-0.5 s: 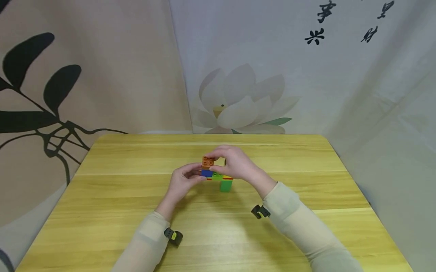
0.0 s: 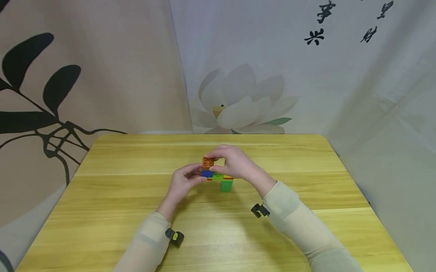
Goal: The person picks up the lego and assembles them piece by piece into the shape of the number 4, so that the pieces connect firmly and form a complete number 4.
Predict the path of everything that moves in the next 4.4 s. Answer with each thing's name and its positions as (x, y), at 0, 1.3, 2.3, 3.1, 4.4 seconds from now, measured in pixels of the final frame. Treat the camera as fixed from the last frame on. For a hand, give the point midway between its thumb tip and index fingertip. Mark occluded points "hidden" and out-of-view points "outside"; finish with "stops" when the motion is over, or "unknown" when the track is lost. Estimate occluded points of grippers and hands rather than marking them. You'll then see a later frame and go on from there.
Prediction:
right hand: (203, 164) (222, 157) (230, 171) stops

